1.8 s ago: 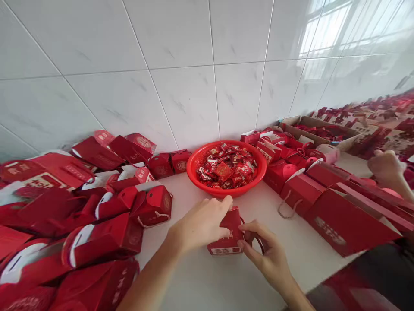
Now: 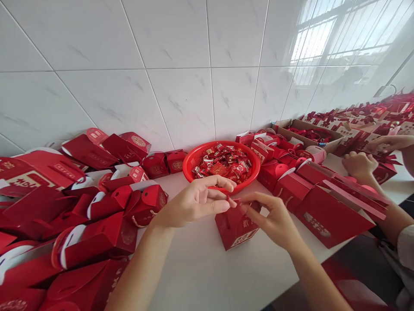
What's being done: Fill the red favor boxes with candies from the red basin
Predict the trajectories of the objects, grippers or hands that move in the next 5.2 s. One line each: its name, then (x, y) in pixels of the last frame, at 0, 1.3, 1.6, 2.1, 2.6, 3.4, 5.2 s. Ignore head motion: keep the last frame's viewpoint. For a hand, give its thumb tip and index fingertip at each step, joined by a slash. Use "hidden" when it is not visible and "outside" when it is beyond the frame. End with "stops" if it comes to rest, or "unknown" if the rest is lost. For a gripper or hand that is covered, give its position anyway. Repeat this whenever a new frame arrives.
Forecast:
closed red favor box with cord handle: (236, 225) (294, 223) (307, 232) (305, 227) stops
left hand: (231, 204)/(233, 193) (239, 231)/(249, 202) (237, 228)/(247, 205) (232, 224)/(242, 204) (221, 220)/(233, 200) (149, 150)/(147, 144) (188, 197)/(197, 205)
right hand: (242, 205)/(236, 204) (308, 207)/(299, 200) (331, 220)/(320, 212) (322, 205)/(312, 200) (332, 218)/(342, 201) (198, 235)/(192, 240) (211, 203)/(211, 208)

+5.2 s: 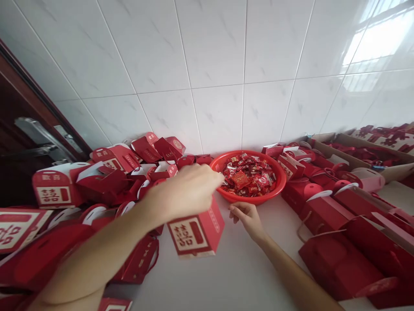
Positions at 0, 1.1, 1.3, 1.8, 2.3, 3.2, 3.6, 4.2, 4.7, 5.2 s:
open red favor box with white lining: (196, 228) (216, 227) (217, 223) stops
handful of red wrapped candies: hidden hidden hidden hidden hidden (232, 183) (241, 170) (253, 165) (255, 165) (250, 171)
left hand: (208, 195)/(215, 204) (207, 202)/(210, 207) (215, 193)/(217, 198) (218, 187)/(221, 185) (240, 175)/(248, 171) (239, 178)/(236, 178) (243, 161)/(239, 164) (233, 178)/(241, 175) (235, 173)/(237, 173) (232, 159)/(236, 155)
right hand: (229, 207)/(228, 213) (236, 214)/(244, 227) (236, 217)/(244, 229) (238, 211)/(245, 227) (246, 202)/(244, 209) (249, 193)/(246, 198) (254, 179)/(253, 177) (258, 155)/(257, 160) (259, 157)/(260, 164) (248, 163)/(249, 167)

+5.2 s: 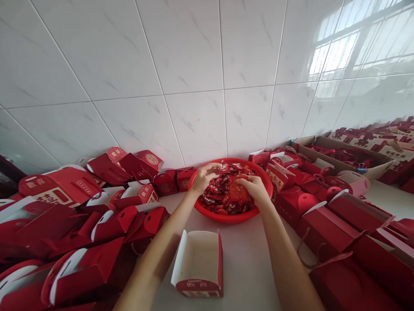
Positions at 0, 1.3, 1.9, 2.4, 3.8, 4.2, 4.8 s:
handful of red wrapped candies: (239, 187) (241, 179) (234, 192) (230, 183) (251, 176) (249, 176) (239, 180)
left hand: (218, 174)/(222, 169) (220, 170)/(220, 179) (221, 176)/(223, 174) (227, 187)/(231, 172) (216, 206)/(215, 198) (220, 193)/(221, 182) (230, 183)/(232, 177)
right hand: (236, 179)/(238, 182) (240, 175)/(240, 178) (231, 186)/(235, 190) (227, 180)/(229, 183) (250, 168)/(248, 172) (247, 169)/(246, 172) (236, 173)/(236, 174)

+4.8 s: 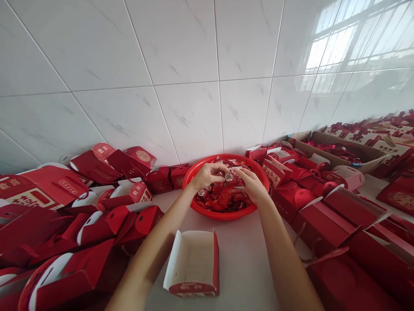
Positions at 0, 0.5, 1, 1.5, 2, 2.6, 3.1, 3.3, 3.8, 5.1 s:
handful of red wrapped candies: (235, 177) (241, 174) (244, 172) (250, 171) (254, 171) (255, 170) (247, 173) (248, 171) (250, 171) (236, 173)
left hand: (226, 180)/(228, 174) (216, 177)/(218, 177) (223, 171)/(226, 167) (215, 178)/(219, 173) (232, 188)/(232, 186) (241, 198)/(236, 188) (233, 185)/(232, 181) (230, 178)/(228, 175) (228, 169)/(226, 170) (218, 169)/(218, 162)
right hand: (232, 170)/(233, 171) (234, 170)/(237, 168) (239, 168)/(242, 167) (245, 167)/(247, 166) (250, 166)/(253, 166) (251, 166)/(254, 165) (242, 167)/(246, 165) (242, 167)/(246, 164) (244, 167)/(248, 165) (230, 174)/(232, 170)

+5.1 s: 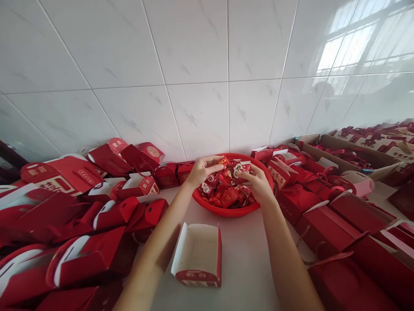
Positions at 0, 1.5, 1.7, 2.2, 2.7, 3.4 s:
open red favor box with white lining: (198, 256) (206, 262) (207, 262) stops
handful of red wrapped candies: (242, 172) (212, 229) (211, 237) (210, 231) (212, 245) (209, 261)
left hand: (224, 167)/(225, 160) (185, 253)/(204, 239) (185, 254)/(206, 241) (187, 252)/(205, 234) (187, 253)/(209, 235) (185, 256)/(207, 235)
right hand: (236, 172)/(237, 168) (209, 246)/(206, 234) (205, 258)/(197, 238) (207, 233)/(206, 224) (213, 249)/(209, 240) (217, 244)/(210, 250)

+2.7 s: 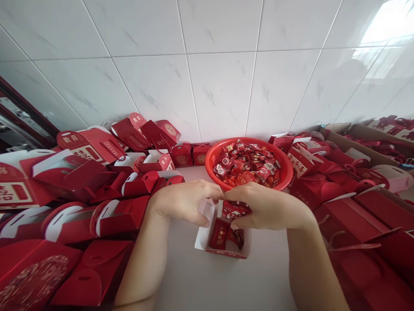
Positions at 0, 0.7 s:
handful of red wrapped candies: (233, 219) (227, 232)
right hand: (234, 222)/(230, 214) (235, 220)/(227, 223)

